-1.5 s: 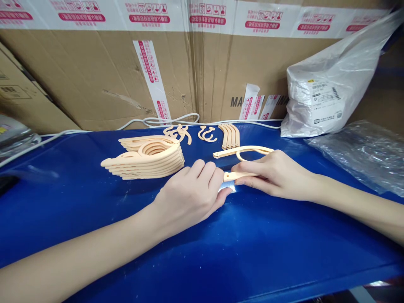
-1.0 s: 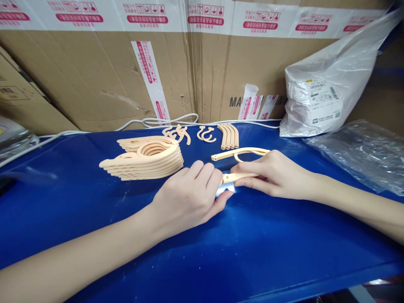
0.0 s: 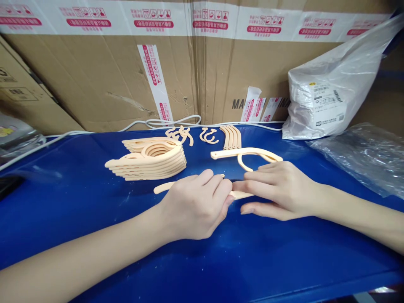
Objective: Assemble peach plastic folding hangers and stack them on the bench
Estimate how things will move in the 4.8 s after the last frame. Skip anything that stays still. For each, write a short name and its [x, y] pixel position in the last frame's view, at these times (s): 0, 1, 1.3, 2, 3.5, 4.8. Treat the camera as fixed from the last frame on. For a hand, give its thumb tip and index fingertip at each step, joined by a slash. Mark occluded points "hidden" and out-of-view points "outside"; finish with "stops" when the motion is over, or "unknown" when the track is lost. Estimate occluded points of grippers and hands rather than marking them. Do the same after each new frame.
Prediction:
peach plastic folding hanger: [256, 160] [253, 174] [253, 167] [246, 165] [249, 166] [249, 170]
left hand: [231, 196]/[221, 199] [225, 207]/[233, 203] [216, 181]/[227, 189] [207, 182]/[223, 178] [229, 188]/[223, 179] [235, 190]/[223, 186]
right hand: [243, 212]/[233, 191] [249, 150]/[238, 144] [253, 143]/[244, 137] [251, 150]/[242, 141] [252, 146]/[242, 143] [249, 167]/[239, 159]

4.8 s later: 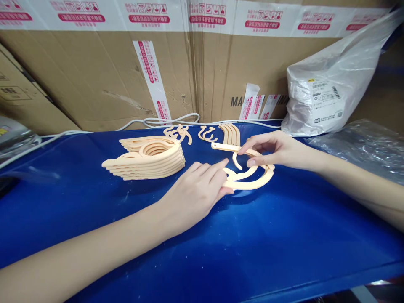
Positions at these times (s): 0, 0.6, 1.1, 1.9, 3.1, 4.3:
peach plastic folding hanger: [247, 168] [249, 164] [249, 165] [249, 165] [239, 176] [234, 212]
left hand: [233, 189]/[222, 184] [227, 186]/[221, 180] [227, 183]/[220, 176] [223, 183]/[225, 173] [223, 175]/[218, 169] [220, 195]/[226, 201]
right hand: [248, 165]/[237, 157] [247, 152]/[243, 141] [244, 160]/[236, 147] [246, 149]/[238, 151] [240, 182]/[230, 165] [208, 166]/[204, 168]

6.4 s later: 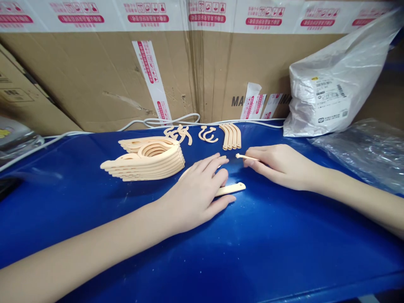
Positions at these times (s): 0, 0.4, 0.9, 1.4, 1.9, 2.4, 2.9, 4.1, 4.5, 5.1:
peach plastic folding hanger: [221, 183] [219, 176] [219, 171] [221, 174] [220, 174] [220, 174] [219, 174] [220, 176] stops
small curved peach hanger clip: [246, 157] [243, 165] [247, 166] [246, 172] [245, 173] [251, 170] [242, 170] [244, 176] [242, 179] [239, 185]
left hand: [237, 198]/[224, 189] [231, 185]/[220, 190] [227, 180]/[224, 180] [226, 182]/[223, 187] [227, 183]/[222, 187] [228, 184]/[228, 181] [227, 186]/[225, 184] [228, 187]/[228, 183] [227, 187]/[229, 182] [229, 187]/[227, 193]
right hand: [245, 162]/[255, 171] [244, 168]/[241, 175] [239, 176]/[246, 179] [240, 180]/[245, 177] [238, 178]/[247, 182] [239, 177]/[254, 187] [240, 176]/[252, 185] [239, 181]/[251, 182] [238, 182]/[250, 178] [239, 186]/[252, 180]

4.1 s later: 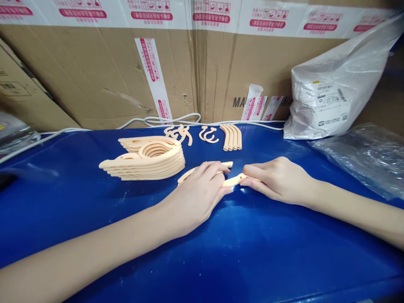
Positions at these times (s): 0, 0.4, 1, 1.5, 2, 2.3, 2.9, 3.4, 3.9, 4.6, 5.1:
peach plastic folding hanger: [223, 177] [223, 177] [223, 179] [218, 198] [226, 203] [228, 203] [239, 187] [241, 191] [241, 197] [236, 182] [240, 182]
small curved peach hanger clip: [247, 177] [245, 180] [243, 186] [241, 191] [241, 203] [248, 208] [241, 185] [237, 170] [226, 182] hidden hidden
left hand: [231, 188]/[231, 184] [230, 188]/[231, 183] [233, 188]/[230, 194] [211, 182]/[224, 183] [221, 180]/[227, 174] [221, 182]/[226, 178] [209, 184]/[232, 176] [220, 191]/[234, 180] [238, 223]/[236, 174] [236, 207]/[225, 158] [234, 202]/[232, 156]
right hand: [243, 182]/[253, 183] [242, 183]/[253, 179] [243, 187]/[255, 182] [253, 213]/[250, 221] [261, 250]/[271, 232] [257, 226]/[257, 227] [252, 172]/[260, 176] [250, 170]/[247, 173] [246, 180]/[240, 179] [250, 176]/[262, 183] [254, 158]/[262, 180]

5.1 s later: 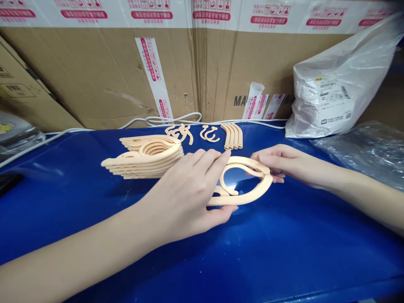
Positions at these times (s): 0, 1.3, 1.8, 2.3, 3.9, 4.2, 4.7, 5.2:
peach plastic folding hanger: [239, 181] [149, 145] [149, 146] stops
left hand: [232, 201]/[230, 155] [139, 154]/[148, 129] [139, 153]/[149, 129] [117, 165]/[121, 114] unknown
right hand: [252, 158]/[261, 179] [246, 181]/[242, 186] [246, 182]/[242, 187] [245, 182]/[241, 187] stops

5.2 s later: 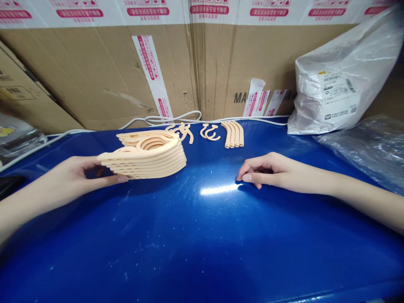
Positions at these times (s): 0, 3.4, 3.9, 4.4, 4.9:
pair of peach hanger arms: [239, 133] [239, 133] [239, 133] [244, 141] [252, 153]
right hand: [244, 181]/[241, 187] [248, 175]/[244, 181] [237, 123]/[244, 114] unknown

